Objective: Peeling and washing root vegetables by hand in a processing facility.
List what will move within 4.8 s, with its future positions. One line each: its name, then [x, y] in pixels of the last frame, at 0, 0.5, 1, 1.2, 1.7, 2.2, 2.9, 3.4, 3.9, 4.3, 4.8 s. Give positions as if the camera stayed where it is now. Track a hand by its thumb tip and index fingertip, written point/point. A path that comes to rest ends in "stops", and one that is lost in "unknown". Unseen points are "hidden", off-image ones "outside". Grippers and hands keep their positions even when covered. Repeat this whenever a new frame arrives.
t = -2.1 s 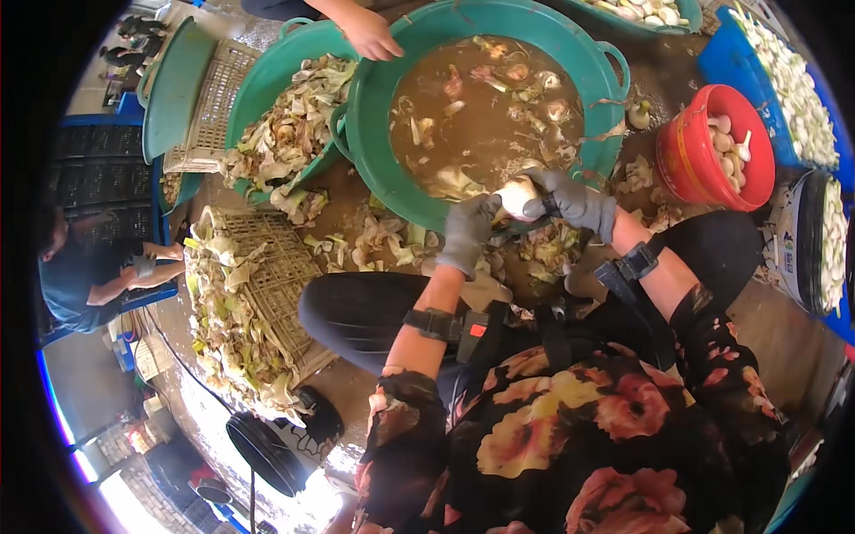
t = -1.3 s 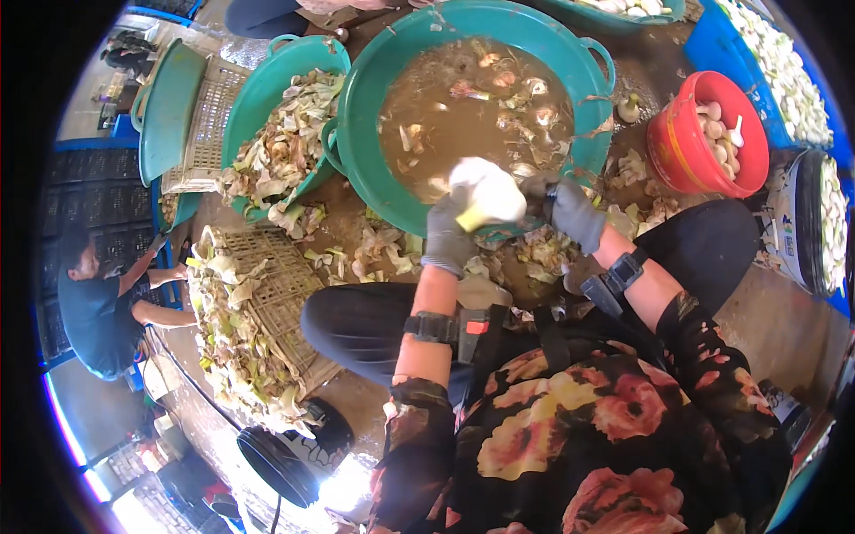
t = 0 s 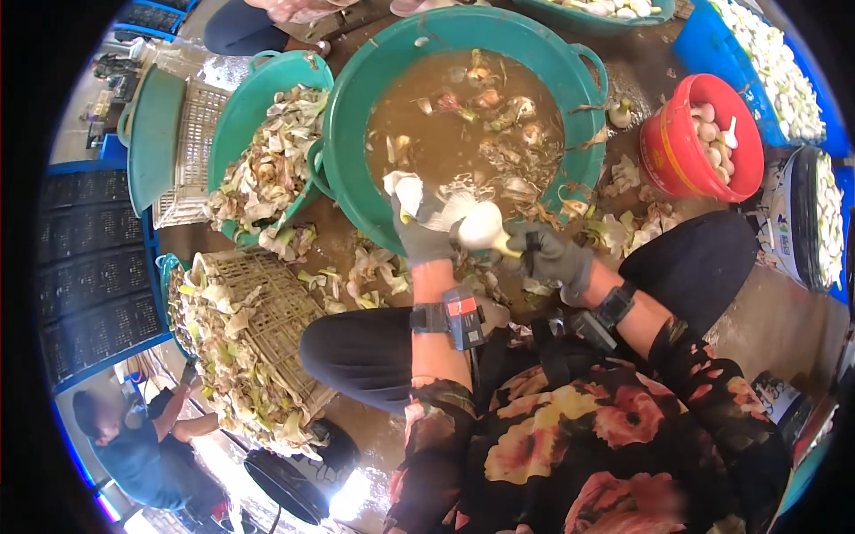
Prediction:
large white garlic bulb: [481, 226] [520, 171] hidden hidden hidden hidden hidden hidden hidden hidden hidden
small slender garlic bulb: hidden hidden [422, 152] [470, 152] [496, 178] [510, 213] [514, 230] [505, 213] [516, 217] [503, 218] [534, 239]
small dark-handled knife: [529, 250] [568, 174] [541, 156] [530, 150] [512, 195] [531, 213] [528, 234] [521, 222] [520, 227] [519, 231] [560, 244]
left hand: [401, 188]/[412, 180] [492, 231]/[479, 219] [426, 180]/[421, 171] [470, 168]/[472, 158] [478, 189]/[472, 188] [476, 216]/[468, 222] [502, 227]/[493, 228] [482, 214]/[486, 210] [502, 214]/[495, 227] [486, 215]/[490, 217] [478, 210]/[461, 201]
right hand: [514, 251]/[496, 243] [551, 175]/[534, 172] [599, 15]/[575, 11] [524, 127]/[511, 129] [504, 182]/[495, 168] [519, 212]/[501, 197] [522, 237]/[511, 225] [512, 223]/[504, 203] [522, 230]/[513, 206] [508, 235]/[508, 208] [550, 257]/[534, 229]

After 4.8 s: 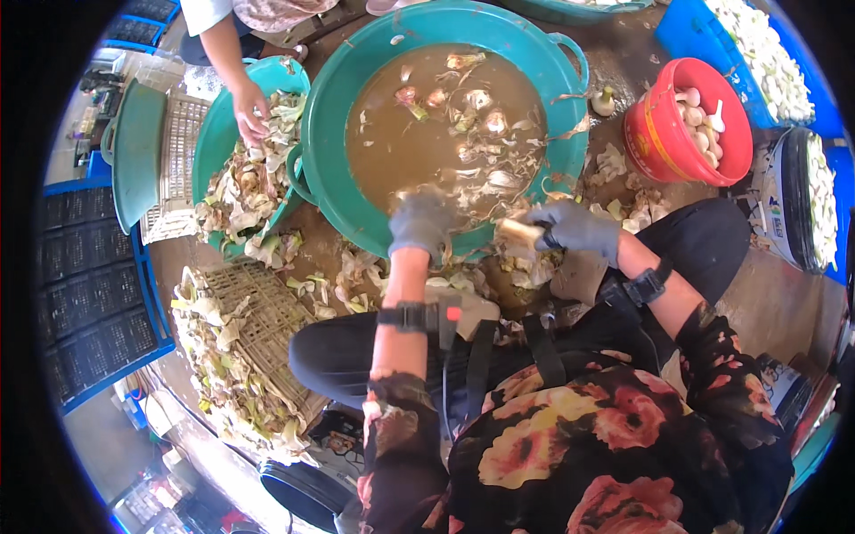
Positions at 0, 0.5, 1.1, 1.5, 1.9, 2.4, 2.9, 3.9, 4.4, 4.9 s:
small slender garlic bulb: [521, 232] [545, 269] hidden hidden hidden hidden hidden hidden hidden hidden
brown-skinned garlic bulb: hidden hidden [449, 205] [478, 202] [486, 201] [495, 196] [496, 204] [477, 203] [486, 198] [479, 206]
small dark-handled knife: [548, 236] [514, 224] [469, 209] [501, 210] [501, 213] [537, 200] [508, 224] hidden hidden [519, 209]
left hand: [462, 205]/[445, 197] [479, 186]/[462, 169] [431, 190]/[446, 201] [453, 206]/[452, 216] [475, 218]/[471, 228] [413, 211]/[427, 215] [475, 210]/[476, 221] [468, 207]/[473, 216] [477, 208]/[479, 200] [431, 212]/[440, 203]
right hand: [538, 250]/[521, 222] [561, 273]/[549, 258] [465, 212]/[451, 180] [487, 210]/[479, 188] [492, 215]/[486, 186] [513, 196]/[495, 188] [496, 229]/[490, 188] [487, 197]/[486, 201] [518, 173]/[506, 178] [505, 194]/[504, 192]

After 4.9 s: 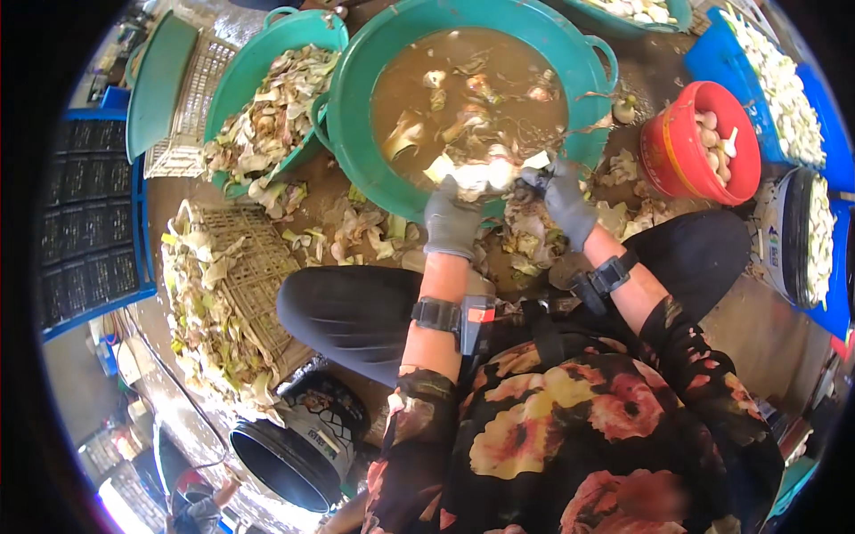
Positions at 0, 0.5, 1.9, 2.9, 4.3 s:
brown-skinned garlic bulb: [497, 175] [515, 160] hidden hidden hidden
small dark-handled knife: [534, 184] [547, 166] [548, 164] [537, 178] [532, 187]
left hand: [449, 173]/[459, 167] [466, 162]/[444, 137] [506, 150]/[498, 161] [511, 160]/[499, 167] [508, 183]/[502, 177]
right hand: [524, 167]/[523, 167] [539, 152]/[536, 147] [545, 168]/[539, 152] [535, 175]/[540, 148] [521, 187]/[526, 165]

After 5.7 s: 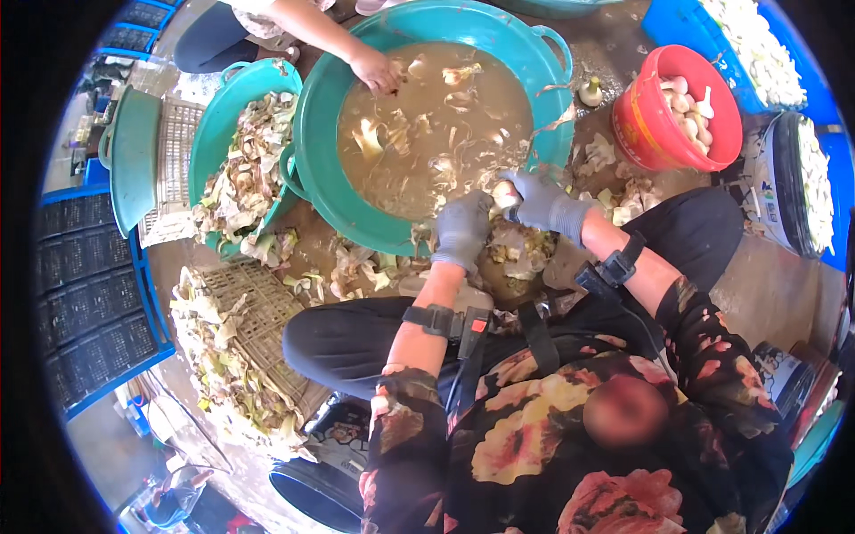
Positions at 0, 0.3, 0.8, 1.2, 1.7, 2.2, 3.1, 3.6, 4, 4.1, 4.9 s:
garlic bulb with green stem: [505, 195] [492, 201] [496, 191] [488, 187] [485, 171] [486, 181] hidden hidden hidden hidden hidden
pinkish garlic bulb with long stem: [457, 76] [457, 76] [457, 76] [457, 76] [457, 76] [457, 76] [456, 101] [449, 155] [469, 184] [468, 188] [495, 122]
small dark-handled knife: hidden [512, 205] [521, 206] [511, 207] [516, 189] [518, 197] [482, 137] [487, 160] [495, 178] [494, 181] [526, 151]
left hand: [481, 204]/[482, 200] [475, 204]/[477, 194] [471, 194]/[474, 193] [436, 180]/[449, 175] [424, 162]/[440, 156] [413, 156]/[425, 171] [435, 156]/[435, 155] [471, 177]/[441, 150] [486, 198]/[457, 170] [486, 201]/[458, 174] [457, 176]/[464, 174]
right hand: [506, 212]/[497, 178] [499, 217]/[492, 178] [501, 207]/[496, 180] [496, 214]/[480, 196] [498, 185]/[492, 191] [500, 210]/[508, 211] [473, 134]/[468, 131] [481, 159]/[483, 151] [492, 177]/[495, 172] [494, 181]/[497, 177] [520, 134]/[517, 137]

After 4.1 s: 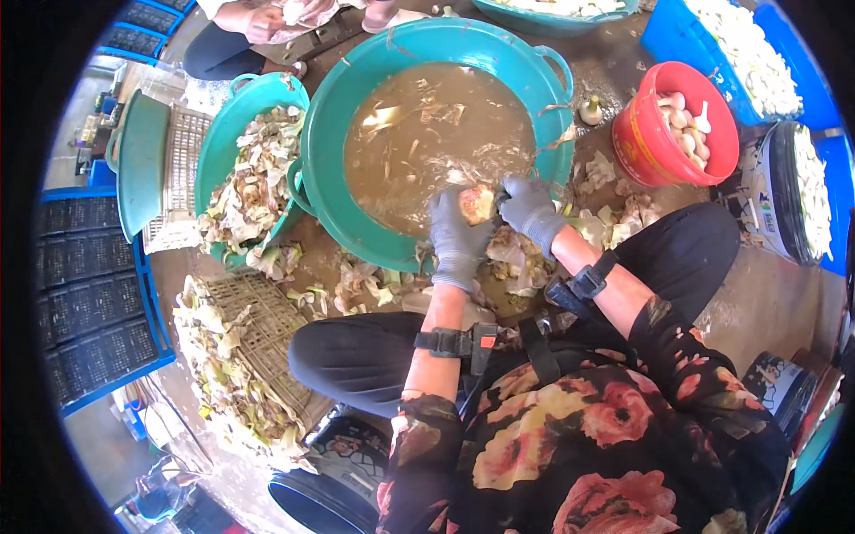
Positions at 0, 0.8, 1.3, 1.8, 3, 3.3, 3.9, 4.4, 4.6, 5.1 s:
pinkish garlic bulb with long stem: [477, 204] [504, 140] [518, 145] [476, 201] [484, 216] [512, 117] hidden hidden hidden hidden
small dark-handled knife: [501, 198] [533, 169] [551, 169] [491, 214] [518, 224] hidden hidden hidden hidden hidden
clump of wet garlic peels: hidden [458, 179] [458, 179] [458, 179] [458, 179] [458, 179] [458, 179] [466, 221] [487, 238] [491, 274]
left hand: [494, 217]/[466, 190] [466, 192]/[472, 191] [480, 207]/[481, 196] [460, 205]/[466, 207] [427, 205]/[434, 200] [419, 181]/[433, 184] [394, 158]/[393, 147] [475, 227]/[476, 222] [484, 253]/[479, 235] [403, 280]/[394, 242]
right hand: [501, 197]/[504, 194] [528, 152]/[524, 155] [551, 154]/[552, 153] [485, 215]/[491, 200] [498, 225]/[501, 216] [539, 153]/[538, 150] [420, 142]/[422, 122] [486, 215]/[474, 208] [504, 238]/[486, 223] [535, 144]/[527, 127]

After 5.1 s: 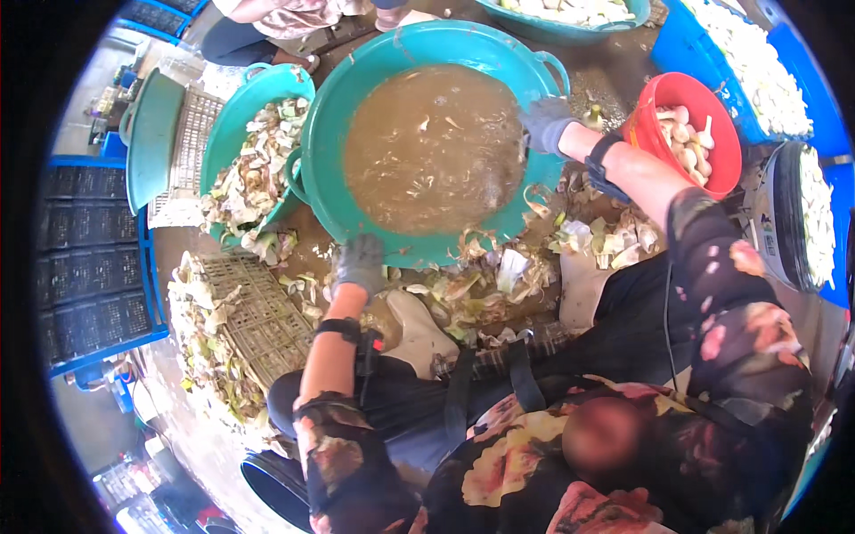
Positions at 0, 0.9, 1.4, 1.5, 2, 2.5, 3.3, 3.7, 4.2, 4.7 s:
round garlic bulb with short stalk: [593, 117] [593, 117] [580, 127] [587, 84] hidden hidden hidden hidden hidden hidden
pile of loose garlic skins: [617, 240] [617, 240] [617, 240] [617, 240] [629, 247] [543, 219] [469, 288] [511, 263] [461, 279] [461, 279]
large teal wash basin: [434, 144] [431, 142] [444, 127] [449, 127] [457, 137] [451, 136] [433, 151] stops
left hand: [391, 272]/[386, 233] [489, 195]/[482, 183] [498, 242]/[499, 234] [500, 242]/[499, 235] [492, 239]/[490, 233] [492, 239]/[492, 234] [521, 318]/[529, 301] [547, 301]/[551, 281] [460, 310]/[456, 303] [390, 236]/[401, 237]
right hand: [532, 148]/[527, 132] [607, 114]/[601, 101] [581, 103]/[582, 103] [591, 75]/[592, 73] [649, 230]/[654, 213] [561, 213]/[562, 192] [587, 230]/[590, 219] [652, 212]/[655, 204] [651, 226]/[653, 218] [610, 195]/[612, 191]

